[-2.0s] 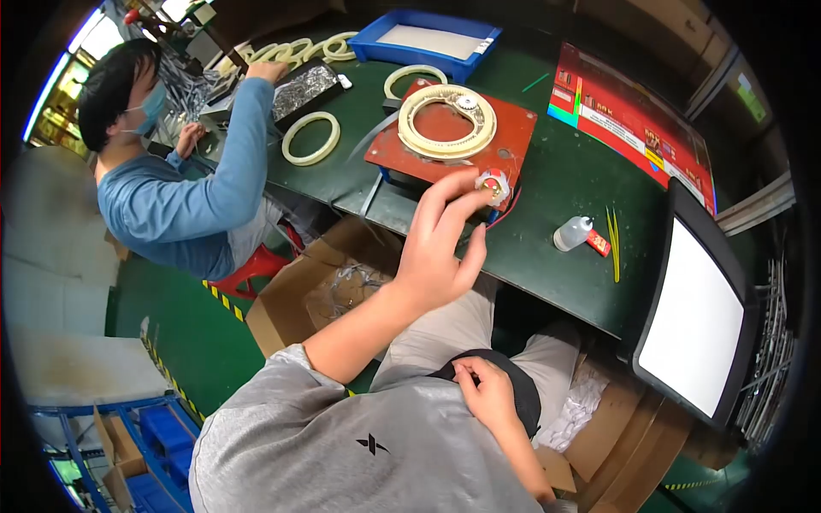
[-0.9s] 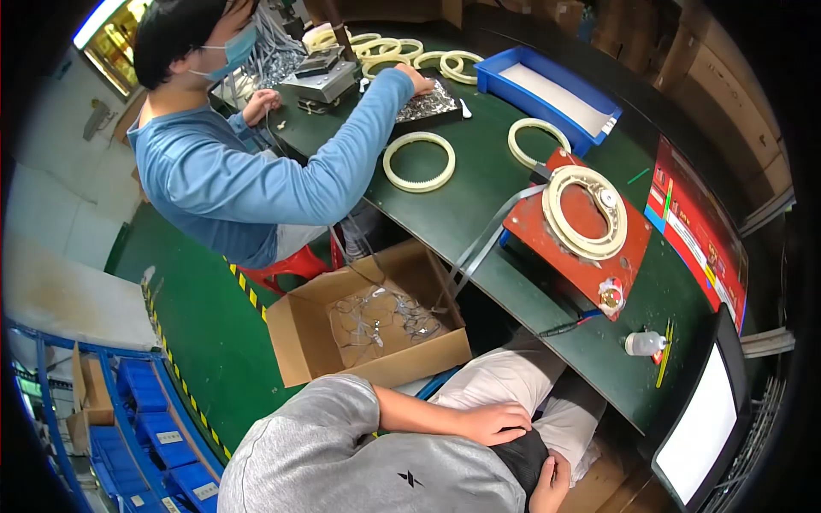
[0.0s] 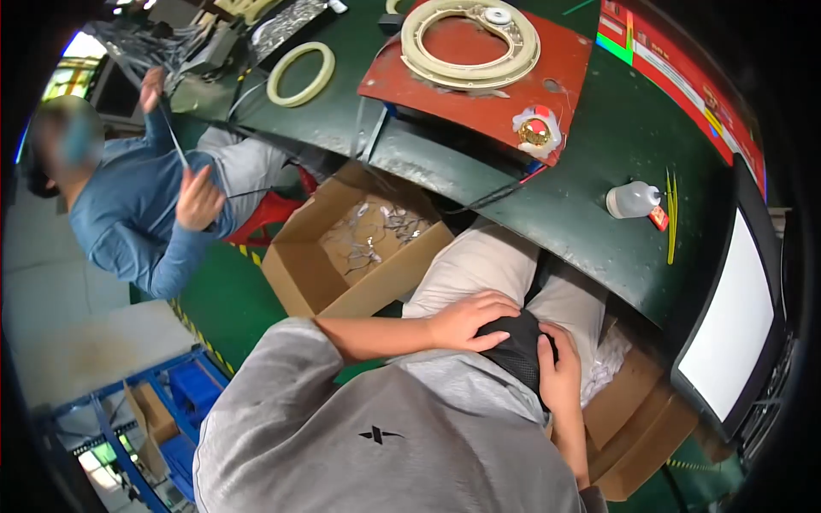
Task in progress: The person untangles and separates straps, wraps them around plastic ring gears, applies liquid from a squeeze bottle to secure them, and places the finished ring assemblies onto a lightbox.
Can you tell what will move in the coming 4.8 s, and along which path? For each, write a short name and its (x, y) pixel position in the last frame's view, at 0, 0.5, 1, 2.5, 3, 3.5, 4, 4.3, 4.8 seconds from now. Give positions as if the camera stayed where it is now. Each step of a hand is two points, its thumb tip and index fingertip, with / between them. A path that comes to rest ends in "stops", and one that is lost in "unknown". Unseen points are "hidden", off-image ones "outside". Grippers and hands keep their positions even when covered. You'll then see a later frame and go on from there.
left hand: (502, 336)/(516, 313) (523, 358)/(546, 327) (521, 346)/(539, 320) (523, 344)/(539, 317) (518, 341)/(533, 315) stops
right hand: (545, 339)/(545, 329) (562, 357)/(563, 346) (564, 345)/(560, 340) (569, 335)/(565, 332) (565, 331)/(559, 330) (564, 335)/(559, 333) (561, 331)/(556, 330) (560, 327)/(556, 325) (553, 297)/(548, 290)

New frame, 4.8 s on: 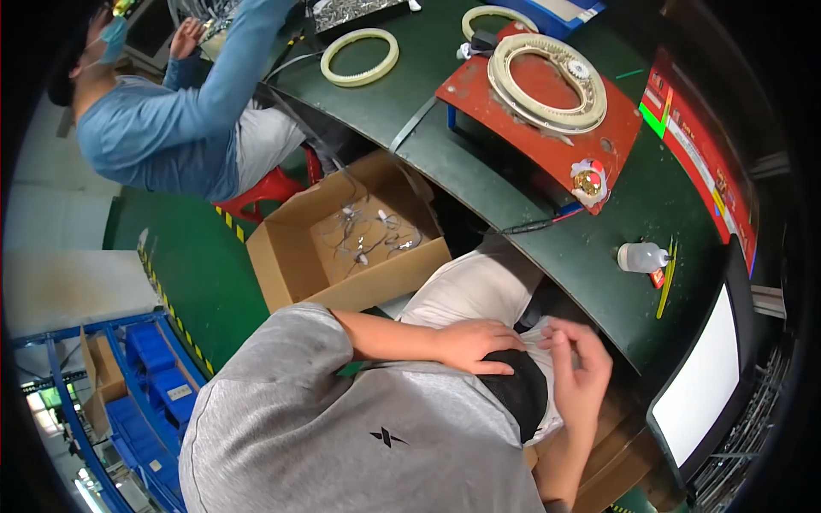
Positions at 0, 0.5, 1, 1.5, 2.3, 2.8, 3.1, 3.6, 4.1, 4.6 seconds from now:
cream plastic ring gear with grey strap: (546, 82) (547, 80) (518, 43) (545, 305) (584, 382) (593, 387) (586, 390) (584, 395) (566, 334) (546, 278)
left hand: (506, 373)/(522, 349) (493, 362)/(505, 336) (440, 270)/(450, 261) (457, 270)/(487, 219) (574, 374)/(597, 364) (577, 367)/(592, 360) (566, 370)/(582, 354) (576, 379)/(561, 398) (545, 282)/(535, 333) (516, 242)/(520, 272)
right hand: (561, 333)/(557, 326) (591, 86)/(602, 85) (551, 8)/outside (574, 323)/(592, 282) (625, 398)/(598, 406) (622, 412)/(596, 424) (622, 427)/(595, 431) (628, 416)/(601, 425) (655, 330)/(634, 321) (638, 284)/(664, 276)

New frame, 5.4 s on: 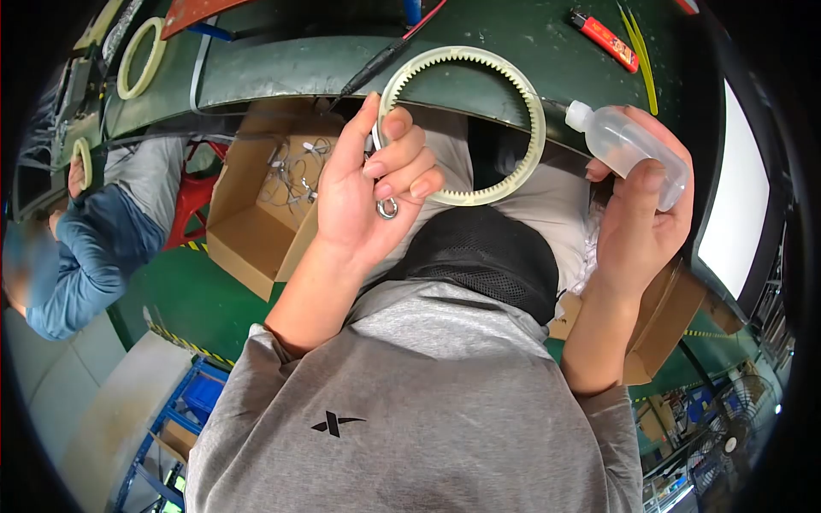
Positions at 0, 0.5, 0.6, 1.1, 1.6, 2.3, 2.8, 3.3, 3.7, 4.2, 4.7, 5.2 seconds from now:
cream plastic ring gear with grey strap: (460, 126) (462, 126) (462, 126) (461, 126) (461, 129) (484, 138) (488, 139) (487, 139) (486, 139) (484, 137) (485, 183) (737, 289)
clear squeeze bottle with needle tip: (629, 151) (625, 148) (625, 149) (626, 150) (668, 174) (640, 144) (632, 141) (655, 149) (631, 139) (611, 65) (592, 27) (584, 27)
right hand: (642, 154)/(633, 113) (629, 148)/(633, 113) (630, 150)/(634, 114) (624, 153)/(635, 116) (710, 208)/(674, 137) (673, 151)/(644, 113) (655, 139)/(636, 109) (694, 164)/(655, 116) (662, 142)/(638, 108) (593, 72)/(630, 37) (594, 57)/(656, 31) (673, 357)/(710, 285)

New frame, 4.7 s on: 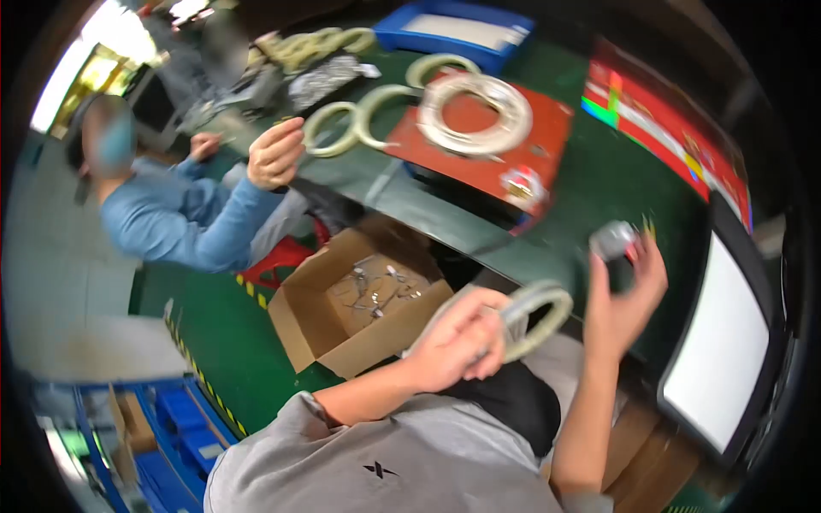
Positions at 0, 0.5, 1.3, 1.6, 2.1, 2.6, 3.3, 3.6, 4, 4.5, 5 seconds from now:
cream plastic ring gear with grey strap: (529, 323) (661, 379) (759, 349) (761, 349) (764, 341) stops
cream plastic ring gear with grey strap: (389, 117) (389, 117) (389, 117) (389, 117) (389, 117) (389, 117) (389, 117) (389, 117) (370, 109) (471, 108) (474, 108)
left hand: (487, 315)/(511, 309) (615, 440)/(662, 377) (555, 427)/(562, 415) (557, 423)/(562, 411) (560, 420)/(563, 411) (553, 416)/(557, 407) (544, 411)/(543, 404) (361, 172)/(361, 164) (370, 139)/(369, 127) (485, 146)/(494, 124) (495, 144)/(506, 119)
right hand: (605, 263)/(644, 242) (614, 413)/(644, 381) (754, 374)/(753, 368) (754, 372)/(752, 367) (732, 327)/(740, 313) (675, 362)/(706, 316) (619, 306)/(616, 324) (604, 285)/(604, 311) (603, 283)/(607, 309) stops

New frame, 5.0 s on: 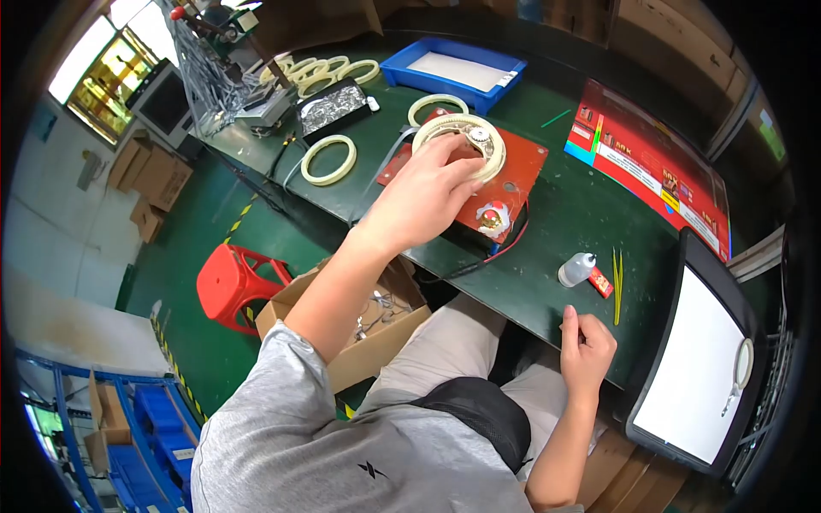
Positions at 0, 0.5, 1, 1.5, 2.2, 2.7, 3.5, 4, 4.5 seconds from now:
left hand: (472, 182)/(483, 160) (408, 139)/(403, 127) (406, 133)/(402, 130) (417, 137)/(410, 122) (498, 156)/(493, 122) (489, 243)/(505, 209) (494, 247)/(500, 208) (512, 308)/(497, 315) (525, 506)/(540, 484)

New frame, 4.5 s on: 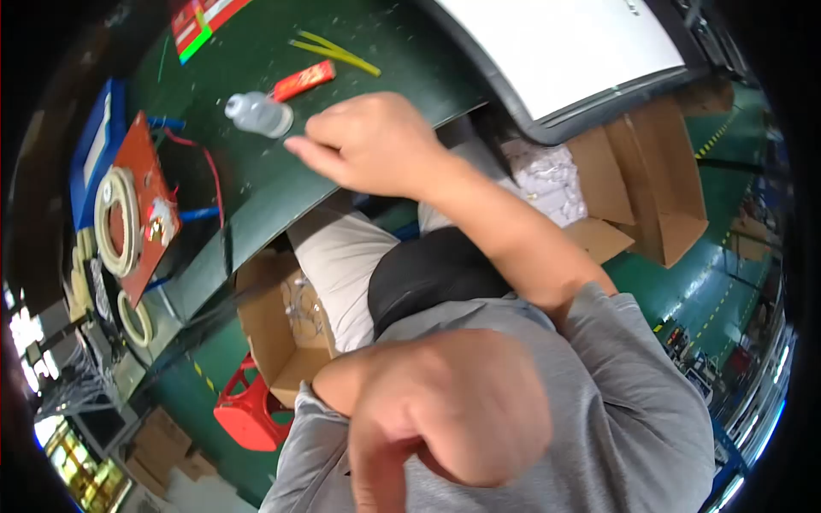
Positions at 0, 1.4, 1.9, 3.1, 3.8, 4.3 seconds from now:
left hand: outside/(431, 435) (538, 360)/(481, 348) (517, 286)/(506, 314) (503, 287)/(507, 312) (503, 291)/(510, 319) (485, 279)/(498, 308)
right hand: (298, 149)/(337, 150) (287, 144)/(326, 152) (292, 142)/(331, 150) (294, 142)/(330, 149) (292, 140)/(327, 150) (282, 163)/(312, 167)

